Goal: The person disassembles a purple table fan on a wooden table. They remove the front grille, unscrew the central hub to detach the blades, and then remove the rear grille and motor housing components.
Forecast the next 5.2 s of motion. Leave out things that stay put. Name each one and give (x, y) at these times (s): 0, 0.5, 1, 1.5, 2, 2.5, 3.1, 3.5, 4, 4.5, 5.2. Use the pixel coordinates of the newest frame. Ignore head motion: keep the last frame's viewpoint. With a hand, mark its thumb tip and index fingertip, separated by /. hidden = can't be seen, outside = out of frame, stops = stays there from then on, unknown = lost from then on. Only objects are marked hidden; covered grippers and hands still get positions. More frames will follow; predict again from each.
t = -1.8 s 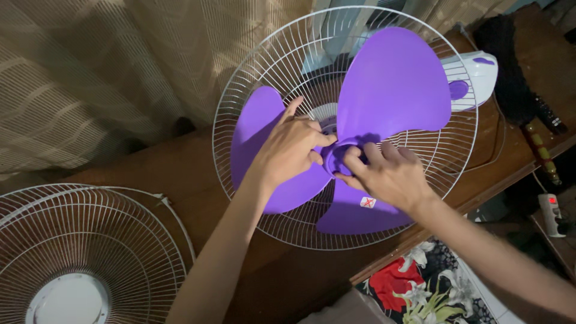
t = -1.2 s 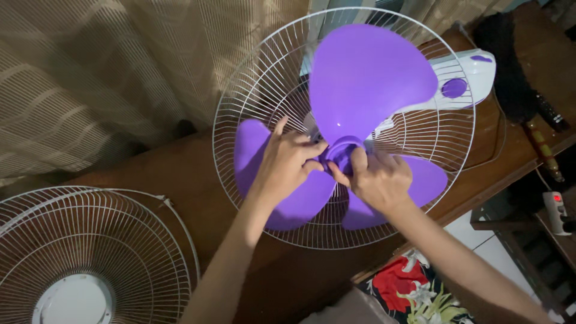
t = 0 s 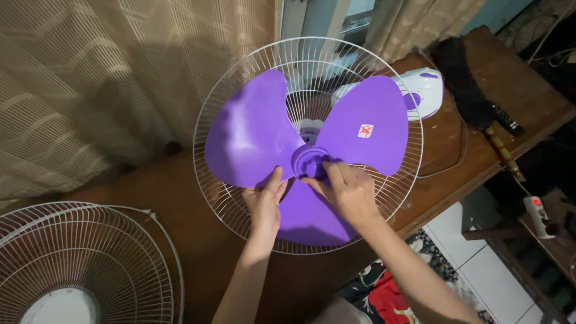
left hand: (278, 171)/(274, 164) (271, 183)/(208, 176) (307, 181)/(261, 127) (305, 181)/(290, 159) (313, 184)/(292, 168) (319, 193)/(272, 154) (317, 184)/(294, 150) (312, 188)/(305, 149) (314, 189)/(302, 151) (310, 186)/(297, 159) (304, 182)/(299, 163)
right hand: (306, 181)/(328, 169) (324, 190)/(332, 163) (319, 185)/(320, 161) (314, 185)/(330, 167) (321, 186)/(316, 159) (323, 186)/(323, 158) (322, 183)/(316, 161) (315, 182)/(324, 161) (319, 186)/(317, 160) (321, 188)/(327, 167) (322, 186)/(322, 164)

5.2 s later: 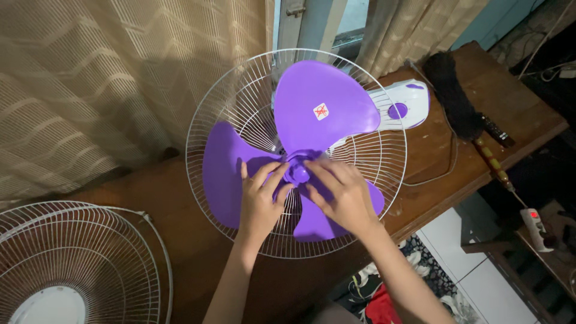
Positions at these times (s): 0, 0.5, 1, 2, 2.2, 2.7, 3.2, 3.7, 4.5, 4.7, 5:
left hand: (293, 185)/(288, 166) (293, 185)/(287, 167) (294, 186)/(288, 167) (297, 188)/(283, 157) (297, 188)/(284, 158) (302, 192)/(283, 160) (296, 188)/(288, 163) (295, 183)/(290, 162) stops
right hand: (310, 188)/(309, 166) (304, 194)/(316, 189) (304, 189)/(307, 164) (310, 191)/(312, 167) (309, 189)/(298, 165) (310, 188)/(312, 168) (302, 190)/(323, 181) (304, 185)/(304, 161) (303, 189)/(316, 172) (308, 188)/(317, 171) (310, 193)/(309, 169)

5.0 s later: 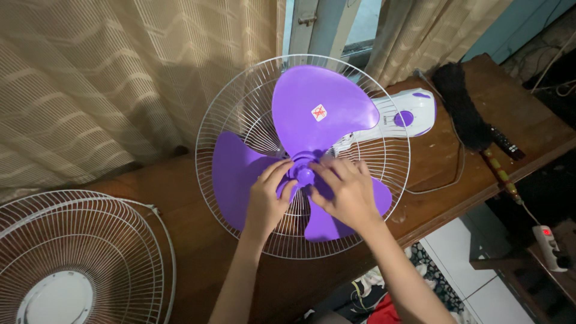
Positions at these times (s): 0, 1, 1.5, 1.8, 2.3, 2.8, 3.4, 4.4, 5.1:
round purple hub nut: (304, 174) (304, 172) (305, 171) (305, 171) (320, 178) (309, 196) (261, 224) (116, 256) (124, 248)
left hand: (298, 181)/(292, 161) (304, 185)/(290, 158) (300, 183)/(290, 159) (299, 183)/(291, 159) (313, 197)/(290, 166) (299, 207)/(296, 194) (252, 246)/(245, 232) (105, 278)/(96, 275) (113, 265)/(104, 261)
right hand: (312, 191)/(312, 167) (314, 190)/(313, 164) (312, 190)/(316, 168) (308, 186)/(305, 166) (320, 190)/(329, 169) (318, 212)/(321, 190) (279, 231)/(270, 212) (125, 258)/(122, 247) (134, 249)/(129, 240)

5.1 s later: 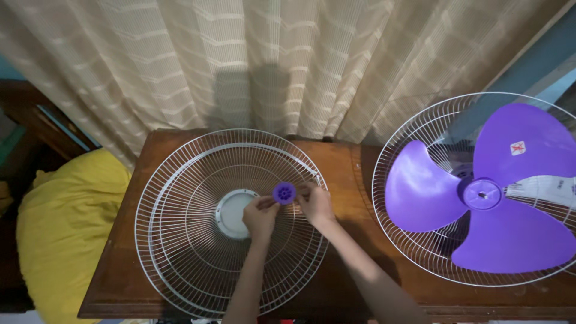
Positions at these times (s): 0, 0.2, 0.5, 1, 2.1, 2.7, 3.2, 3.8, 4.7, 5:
purple three-blade fan propeller: (481, 193) (481, 193) (481, 193) (481, 193) (486, 192) (496, 201) (487, 201) (480, 199) (479, 200) (472, 199)
left hand: (278, 202)/(272, 196) (279, 204)/(270, 198) (316, 195)/(310, 187) (453, 214)/(452, 196) (485, 204)/(468, 196) (500, 201)/(490, 189) (491, 198)/(477, 187) (475, 190)/(463, 189) (465, 194)/(455, 190) (476, 201)/(469, 196)
right hand: (300, 198)/(297, 189) (306, 199)/(307, 187) (334, 204)/(334, 192) (468, 222)/(489, 210) (523, 215)/(544, 191) (518, 216)/(541, 207) (510, 215)/(526, 203) (502, 210)/(518, 192) (515, 216)/(530, 190) (524, 221)/(540, 217)

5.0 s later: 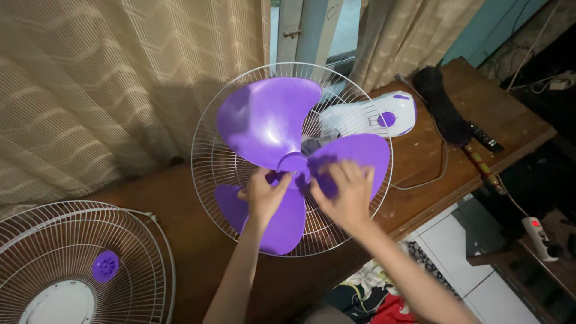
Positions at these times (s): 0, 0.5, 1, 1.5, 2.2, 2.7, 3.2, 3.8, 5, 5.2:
left hand: (288, 176)/(284, 172) (296, 174)/(288, 172) (293, 173)/(286, 172) (292, 175)/(283, 172) (295, 183)/(286, 175) (290, 187)/(283, 178) (251, 207)/(243, 208) (286, 183)/(292, 153) (274, 156)/(285, 150) (279, 158)/(282, 153)
right hand: (312, 182)/(322, 172) (313, 184)/(307, 183) (301, 171)/(312, 176) (295, 171)/(320, 177) (302, 180)/(316, 178) (311, 176)/(315, 177) (315, 188)/(309, 175) (330, 183)/(314, 175) (297, 180)/(319, 172) (298, 178)/(319, 172)

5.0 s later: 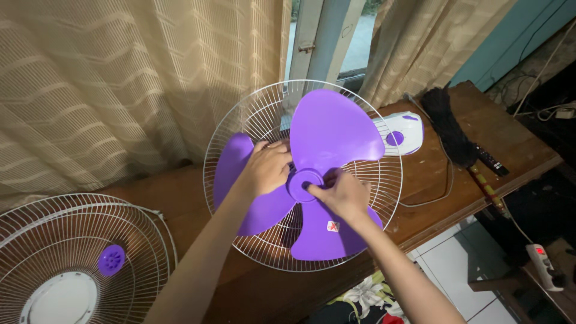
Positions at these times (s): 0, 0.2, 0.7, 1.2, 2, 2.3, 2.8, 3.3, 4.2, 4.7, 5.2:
purple three-blade fan propeller: (306, 185) (308, 186) (307, 185) (310, 186) (310, 186) (310, 186) (310, 186) (311, 188) (309, 192) (259, 198) (194, 230)
left hand: (285, 165)/(296, 160) (288, 167)/(292, 163) (291, 163)/(292, 160) (294, 166)/(297, 154) (267, 208)/(271, 209) (264, 173)/(272, 174) (282, 167)/(284, 160) (303, 195)/(296, 184) (212, 249)/(169, 244) (244, 233)/(237, 218) (197, 266)/(189, 259)
right hand: (305, 191)/(327, 184) (307, 189)/(328, 185) (309, 190)/(326, 183) (320, 194)/(324, 185) (328, 201)/(335, 187) (322, 210)/(327, 205) (310, 191)/(322, 172) (313, 194)/(325, 171) (323, 197)/(321, 193) (277, 203)/(276, 202) (216, 230)/(215, 223)

